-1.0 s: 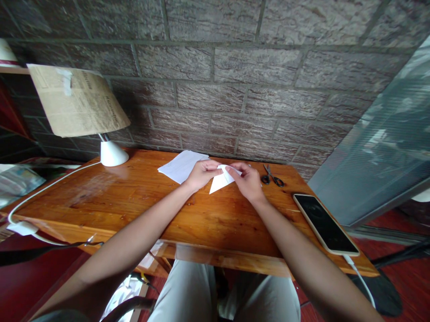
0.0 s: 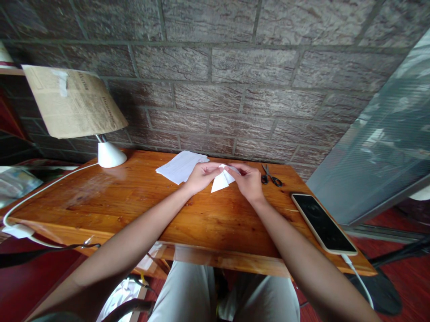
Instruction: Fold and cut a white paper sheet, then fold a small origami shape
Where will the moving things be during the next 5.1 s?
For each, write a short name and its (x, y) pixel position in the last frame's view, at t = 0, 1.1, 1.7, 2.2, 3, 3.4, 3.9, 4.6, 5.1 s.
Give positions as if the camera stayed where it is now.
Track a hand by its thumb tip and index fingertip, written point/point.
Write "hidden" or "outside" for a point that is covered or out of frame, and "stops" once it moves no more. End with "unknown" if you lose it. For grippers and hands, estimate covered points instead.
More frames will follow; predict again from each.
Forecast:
right hand: (226, 167)/(227, 164) (226, 169)/(227, 166) (223, 176)/(222, 167) (227, 172)/(225, 170) stops

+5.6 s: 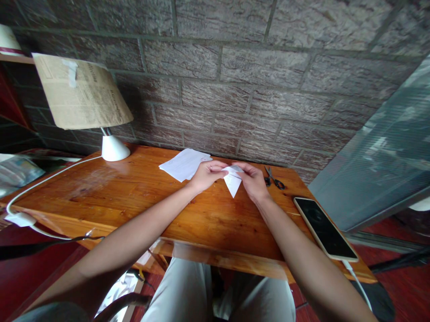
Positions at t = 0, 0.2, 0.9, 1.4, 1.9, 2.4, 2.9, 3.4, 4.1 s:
folded white origami paper: (232, 180) (233, 179) (222, 175) (223, 178) (223, 177) (224, 178) (224, 180) (224, 180) (222, 176)
left hand: (230, 173)/(228, 168) (230, 173)/(228, 168) (225, 164)/(223, 159) (228, 169)/(228, 163) (227, 167)/(226, 166) (228, 168)/(226, 167) (229, 170)/(228, 170) (231, 170)/(229, 169) (227, 164)/(226, 166)
right hand: (232, 169)/(232, 165) (233, 168)/(232, 164) (231, 170)/(227, 165) (229, 174)/(228, 171) (229, 174)/(228, 172) (231, 170)/(228, 173) stops

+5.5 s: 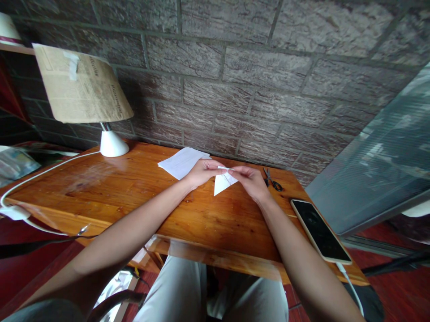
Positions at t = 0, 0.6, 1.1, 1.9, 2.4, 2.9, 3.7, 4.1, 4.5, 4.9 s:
folded white origami paper: (223, 181) (226, 184) (229, 185) (229, 185) (229, 186) (232, 177) (237, 179) (233, 180) (233, 180) (231, 176)
left hand: (228, 171)/(227, 169) (229, 173)/(229, 172) (229, 174)/(227, 174) (229, 174)/(228, 174) (226, 172)/(223, 174) (228, 167)/(220, 176) (229, 175)/(230, 175) (229, 171)/(229, 171) (228, 170)/(230, 170) (226, 166)/(227, 167)
right hand: (230, 170)/(228, 171) (229, 170)/(227, 173) (230, 170)/(228, 172) (232, 173)/(230, 175) (228, 172)/(226, 173) (236, 168)/(231, 160) (235, 172)/(237, 166) (231, 174)/(234, 170) (230, 175)/(231, 170) (233, 170)/(228, 170)

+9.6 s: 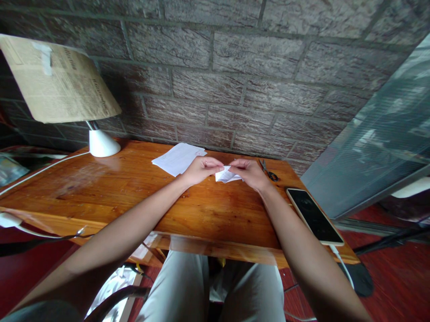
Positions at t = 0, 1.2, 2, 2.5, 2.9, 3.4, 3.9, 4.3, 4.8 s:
left hand: (225, 169)/(224, 167) (225, 165)/(227, 163) (225, 170)/(228, 163) (225, 167)/(226, 163) (224, 166)/(224, 161) (223, 164)/(223, 160) (224, 165)/(223, 162) (222, 162)/(220, 159) (221, 159)/(220, 160)
right hand: (227, 168)/(228, 169) (223, 174)/(222, 164) (222, 173)/(219, 166) (225, 168)/(224, 165) stops

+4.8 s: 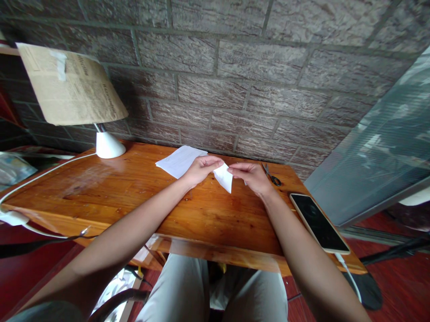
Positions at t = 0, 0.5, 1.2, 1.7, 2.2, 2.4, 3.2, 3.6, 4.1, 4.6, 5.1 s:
left hand: (224, 163)/(223, 163) (224, 162)/(222, 164) (226, 173)/(228, 158) (226, 171)/(226, 155) (226, 171)/(229, 162) (226, 171)/(229, 162) (226, 173)/(228, 163) (226, 172)/(227, 162) (226, 173)/(227, 166) (228, 173)/(227, 171) (228, 175)/(227, 170)

